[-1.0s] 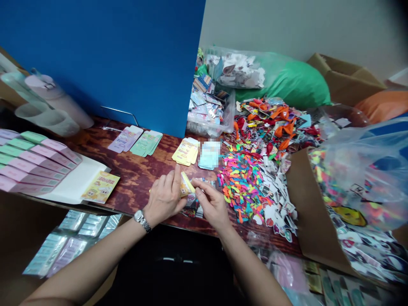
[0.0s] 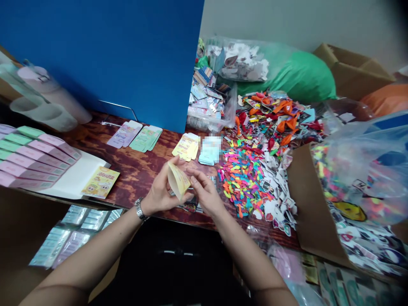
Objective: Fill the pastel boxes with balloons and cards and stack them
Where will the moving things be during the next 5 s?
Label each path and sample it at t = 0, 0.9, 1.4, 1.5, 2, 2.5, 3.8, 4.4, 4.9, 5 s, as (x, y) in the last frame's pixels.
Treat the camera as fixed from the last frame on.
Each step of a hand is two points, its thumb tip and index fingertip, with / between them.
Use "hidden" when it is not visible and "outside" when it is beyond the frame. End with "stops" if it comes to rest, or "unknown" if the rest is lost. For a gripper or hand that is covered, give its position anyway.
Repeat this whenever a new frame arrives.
yellow pastel box: (179, 182) (180, 179) (191, 181) (191, 181) (198, 184) (198, 185) (212, 183) (212, 188) stops
dark printed card: hidden (198, 168) (199, 178) (195, 176) (202, 182) (202, 183) (216, 181) (216, 187) stops
white die-cut sticker: hidden hidden hidden hidden (269, 189) (273, 188) (225, 174) hidden hidden hidden
left hand: (190, 192)/(176, 154) (187, 186)/(179, 167) (195, 189)/(193, 167) (195, 188)/(192, 166) (201, 194)/(197, 170) (202, 195)/(198, 171) (210, 189)/(212, 167) (211, 194)/(211, 172) stops
right hand: (192, 178)/(187, 169) (212, 170)/(210, 162) (210, 186)/(206, 176) (235, 189)/(232, 177) (265, 188)/(270, 180) (273, 188)/(270, 187) (229, 179)/(222, 174) (270, 144)/(271, 142) (263, 151)/(268, 151) (263, 151)/(267, 150)

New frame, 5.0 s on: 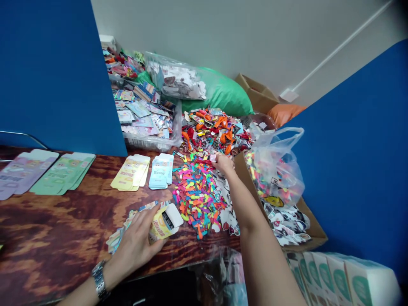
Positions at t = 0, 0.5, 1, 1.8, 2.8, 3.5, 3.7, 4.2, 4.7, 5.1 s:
yellow pastel box: (164, 223) (163, 211) (147, 215) (150, 217) (144, 224) (142, 222) (139, 222) (79, 235) (8, 260) outside
yellow pastel box: hidden hidden hidden hidden hidden hidden hidden (104, 190) (124, 177) (112, 191)
dark printed card: (168, 220) (165, 209) (147, 213) (153, 222) (142, 222) hidden hidden hidden hidden hidden
red balloon with tag: (215, 159) (210, 151) (148, 196) (135, 216) hidden hidden hidden hidden hidden hidden
left hand: (162, 232)/(160, 205) (165, 224)/(159, 196) (148, 231)/(140, 197) (149, 234)/(139, 202) (144, 238)/(136, 213) (144, 235)/(123, 205) (140, 234)/(119, 203) (80, 250)/(42, 221) (22, 267)/outside (108, 222)/(73, 195)
right hand: (212, 163)/(215, 161) (209, 160)/(211, 155) (154, 213)/(153, 206) (150, 221)/(139, 219) (152, 222)/(139, 215) (142, 224)/(133, 219) (143, 232)/(127, 218) (131, 239)/(115, 223) (130, 184)/(131, 160) (127, 174)/(124, 166)

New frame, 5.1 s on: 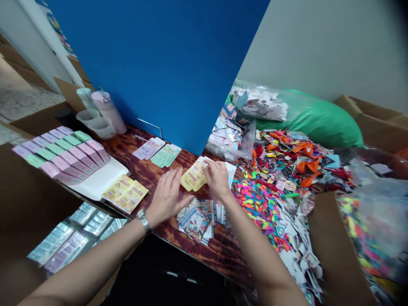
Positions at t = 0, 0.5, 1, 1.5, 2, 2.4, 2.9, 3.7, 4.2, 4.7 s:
yellow pastel box: (194, 176) (197, 191) (196, 198) (195, 200) (188, 197) (182, 195) (189, 200) (201, 209) (204, 210) (202, 212)
dark printed card: hidden hidden hidden hidden hidden (201, 219) (225, 205) (199, 206) (202, 208) (201, 210)
left hand: (191, 196)/(182, 168) (198, 201)/(193, 175) (197, 208)/(195, 179) (195, 206)/(191, 178) (198, 214)/(187, 179) (192, 210)/(186, 180) (192, 215)/(189, 187) (202, 217)/(198, 195) (204, 221)/(200, 197) (203, 222)/(200, 198)
right hand: (205, 168)/(203, 161) (206, 198)/(203, 190) (203, 194)/(201, 190) (200, 207)/(198, 189) unknown

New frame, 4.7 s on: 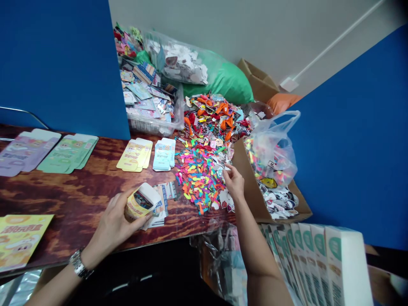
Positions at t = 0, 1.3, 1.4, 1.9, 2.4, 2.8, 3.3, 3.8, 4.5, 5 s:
yellow pastel box: (140, 204) (161, 193) (161, 193) (161, 196) (165, 198) (165, 198) (166, 188) (149, 190) (143, 201) (141, 202)
dark printed card: (143, 201) (164, 192) (165, 191) (164, 195) (168, 197) (167, 197) (168, 186) (156, 186) (151, 190) (149, 192)
small dark balloon with tag: hidden hidden hidden hidden hidden (221, 141) (213, 134) (164, 185) hidden hidden
white die-cut sticker: (225, 167) (168, 187) (169, 185) hidden hidden hidden hidden hidden hidden hidden
left hand: (149, 211)/(139, 188) (161, 201)/(158, 179) (162, 201)/(157, 179) (162, 206)/(157, 183) (165, 207)/(161, 184) (164, 207)/(161, 184) (170, 198)/(162, 176) (154, 198)/(148, 174) (157, 205)/(147, 179) (155, 206)/(141, 177)
right hand: (224, 171)/(225, 165) (169, 196)/(162, 193) (176, 184)/(171, 182) (213, 144)/(213, 141) (223, 140)/(221, 140) (216, 142)/(220, 140) (213, 136)/(214, 133) (164, 186)/(163, 182) (161, 196)/(152, 192) (154, 194)/(148, 190)

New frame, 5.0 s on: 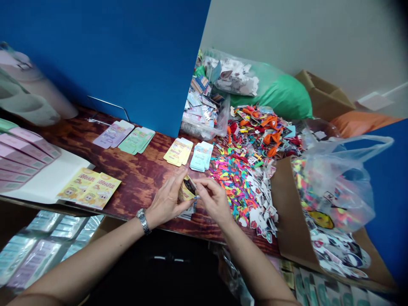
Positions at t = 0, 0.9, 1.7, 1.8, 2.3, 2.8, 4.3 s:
yellow pastel box: (187, 190) (142, 190) (114, 197) stops
yellow pastel box: hidden (177, 152) (169, 164) (172, 169) (179, 182) (180, 183) (162, 176)
left hand: (191, 198)/(187, 170) (147, 197)/(141, 170) (171, 183)/(151, 153) (180, 179)/(160, 150) (183, 189)/(182, 170) (185, 191)/(176, 163) (168, 188)/(159, 166)
right hand: (196, 188)/(191, 183) (183, 168)/(181, 154) (179, 158)/(175, 151) (178, 167)/(175, 159) (188, 184)/(184, 173) (185, 181)/(181, 176) (196, 185)/(194, 183)

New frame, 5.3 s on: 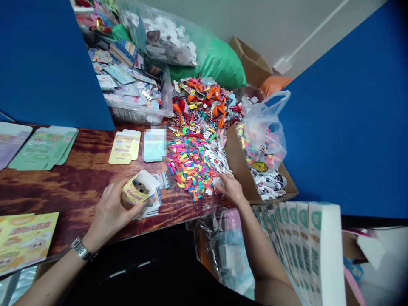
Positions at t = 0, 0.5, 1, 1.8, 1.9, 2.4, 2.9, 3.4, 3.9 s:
yellow pastel box: (136, 191) (141, 193) (142, 194) (162, 186) (160, 186) (161, 187) (161, 192) (164, 192) (157, 174)
white die-cut sticker: (217, 183) (217, 182) (198, 168) (170, 181) hidden hidden hidden hidden hidden
left hand: (145, 199)/(133, 179) (149, 200)/(137, 178) (149, 203)/(138, 181) (158, 194)/(155, 173) (160, 195)/(154, 175) (162, 196)/(157, 175) (159, 203)/(158, 176) (162, 203)/(160, 175) (160, 188)/(150, 163)
right hand: (215, 182)/(216, 175) (221, 181)/(220, 174) (197, 170)/(195, 165) (169, 181)/(171, 183) (165, 179)/(165, 181) (168, 181)/(161, 179) (191, 133)/(188, 131) (188, 129)/(192, 126) (193, 123)/(193, 129)

